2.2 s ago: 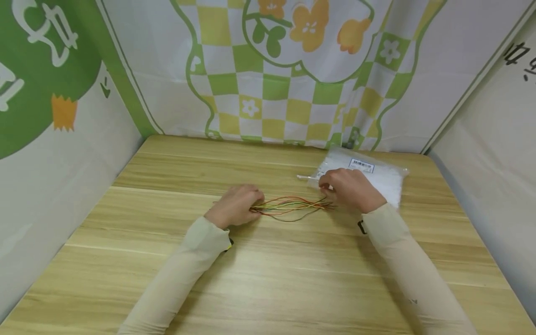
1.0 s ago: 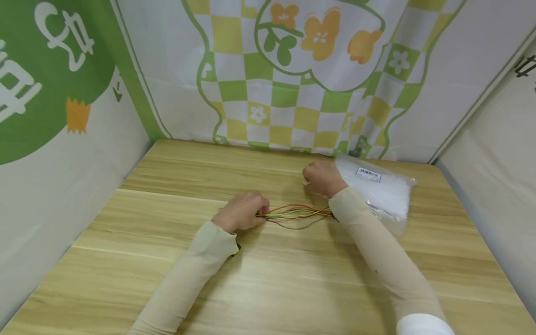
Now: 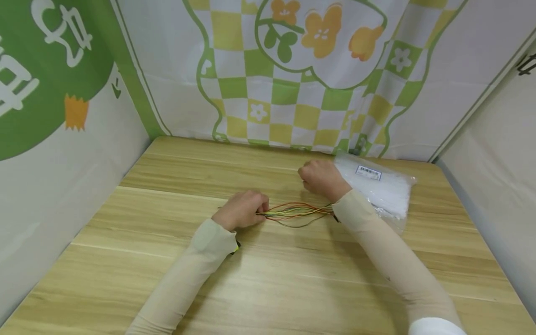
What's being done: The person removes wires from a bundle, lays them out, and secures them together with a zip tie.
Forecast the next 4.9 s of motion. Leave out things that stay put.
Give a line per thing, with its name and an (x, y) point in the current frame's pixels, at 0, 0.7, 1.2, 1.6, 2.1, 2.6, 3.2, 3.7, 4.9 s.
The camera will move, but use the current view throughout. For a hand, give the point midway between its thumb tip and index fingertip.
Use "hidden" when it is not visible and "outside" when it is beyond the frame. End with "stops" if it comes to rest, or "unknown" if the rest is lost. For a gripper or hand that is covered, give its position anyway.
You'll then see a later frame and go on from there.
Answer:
white zip tie: hidden hidden hidden hidden (301, 256) (292, 256) (290, 247) (287, 243) (280, 208)
left hand: (259, 216) (259, 216) (259, 215) (258, 214) (259, 215) (259, 215) (259, 215) (259, 215) (261, 191)
right hand: (302, 179) (302, 189) (311, 206) (309, 226) (295, 272) (293, 280) (291, 263) (288, 255) (280, 244)

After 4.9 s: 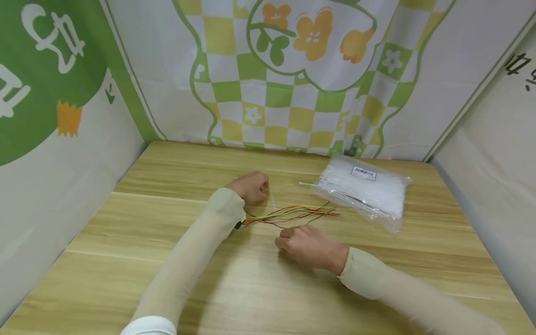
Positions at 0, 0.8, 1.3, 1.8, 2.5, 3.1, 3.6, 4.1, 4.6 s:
left hand: (257, 194) (262, 192) (264, 189) (268, 193) (272, 197) stops
right hand: (276, 246) (275, 246) (277, 240) (272, 215) (269, 197) stops

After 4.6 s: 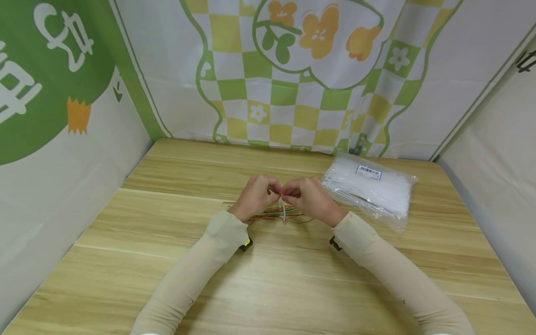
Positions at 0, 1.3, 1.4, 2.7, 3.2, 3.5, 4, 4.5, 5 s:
bundle of colored wires: (284, 213) (284, 213) (284, 213) (284, 213) (289, 213) (293, 209) (293, 211) (296, 210) (291, 206)
white zip tie: (284, 210) (291, 209) (292, 209) (287, 208) (290, 204) (289, 194) (292, 192) (293, 190) (289, 182)
left hand: (275, 194) (281, 191) (281, 191) (279, 197) (283, 199) (282, 205) (283, 204) (284, 207) (278, 210)
right hand: (274, 196) (279, 191) (279, 192) (279, 194) (288, 192) (286, 177) (285, 184) (285, 178) (282, 180)

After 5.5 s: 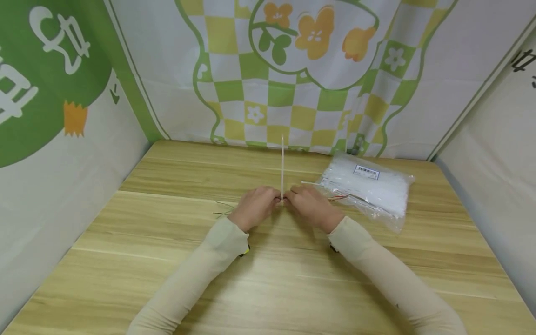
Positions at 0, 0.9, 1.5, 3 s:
white zip tie: (282, 171) (275, 179) (284, 191) (281, 189)
left hand: (273, 202) (258, 200) (251, 206) (247, 208)
right hand: (279, 200) (284, 198) (290, 204) (301, 208)

